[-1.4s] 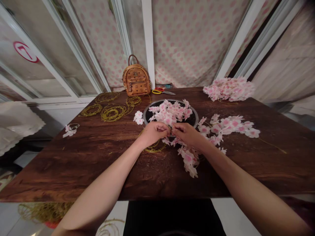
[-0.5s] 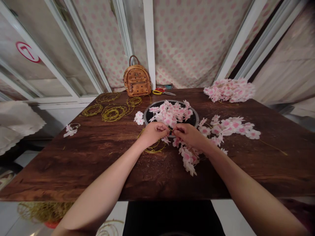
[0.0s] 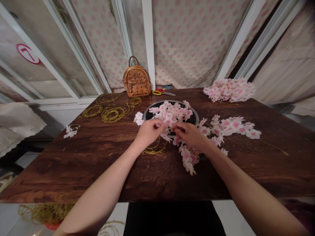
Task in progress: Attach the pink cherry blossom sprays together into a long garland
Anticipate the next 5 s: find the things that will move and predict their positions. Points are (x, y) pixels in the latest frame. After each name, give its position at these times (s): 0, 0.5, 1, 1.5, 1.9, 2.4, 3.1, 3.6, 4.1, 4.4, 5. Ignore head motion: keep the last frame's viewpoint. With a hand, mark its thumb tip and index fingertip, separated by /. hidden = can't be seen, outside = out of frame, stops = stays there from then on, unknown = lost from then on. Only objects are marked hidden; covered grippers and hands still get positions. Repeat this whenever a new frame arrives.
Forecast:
pink blossom garland on a coiled green vine: (187, 153) (188, 153) (189, 154) (189, 155) (190, 158) stops
small pale pink blossom: hidden hidden hidden hidden hidden (161, 121) (154, 121) (159, 122) stops
left hand: (167, 125)/(165, 130) (164, 127)/(166, 132) (167, 127)/(168, 130) (166, 126)/(168, 128) (154, 124)/(158, 120) (162, 125)/(165, 120) (159, 119)/(158, 120) (161, 117)/(164, 118) (168, 125)/(170, 122) (170, 126)/(170, 123) (169, 125)/(168, 126)
right hand: (176, 130)/(173, 133) (177, 128)/(174, 131) (175, 130)/(174, 132) (174, 131)/(173, 134) (172, 140)/(174, 145) (172, 141)/(174, 146) (172, 141)/(173, 146) (173, 138)/(174, 143) (174, 129)/(172, 133) stops

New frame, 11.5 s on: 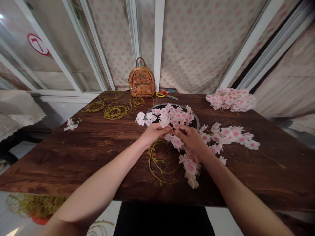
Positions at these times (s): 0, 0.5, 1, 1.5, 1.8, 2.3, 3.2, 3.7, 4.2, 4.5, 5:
small pale pink blossom: (164, 123) (164, 123) (172, 127) (172, 127) (173, 128) (173, 129) hidden hidden hidden hidden hidden

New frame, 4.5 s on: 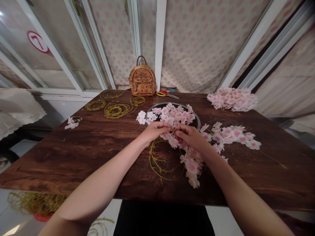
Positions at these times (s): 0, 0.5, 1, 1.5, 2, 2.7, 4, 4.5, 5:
pink blossom garland on a coiled green vine: (190, 161) (191, 161) (190, 157) (192, 158) (194, 161) (198, 166) stops
left hand: (172, 130)/(174, 128) (172, 131)/(173, 130) (164, 119)/(165, 127) (172, 128)/(174, 129) (172, 128)/(173, 126) (169, 130)/(175, 131) (171, 128)/(171, 131) (172, 129)/(171, 131) (177, 130)/(176, 132)
right hand: (176, 133)/(175, 135) (175, 134)/(175, 137) (182, 127)/(180, 131) (188, 122)/(185, 123) (181, 127)/(180, 129) (179, 139)/(181, 145) (181, 128)/(181, 133) (180, 128)/(179, 132) (178, 129)/(177, 132)

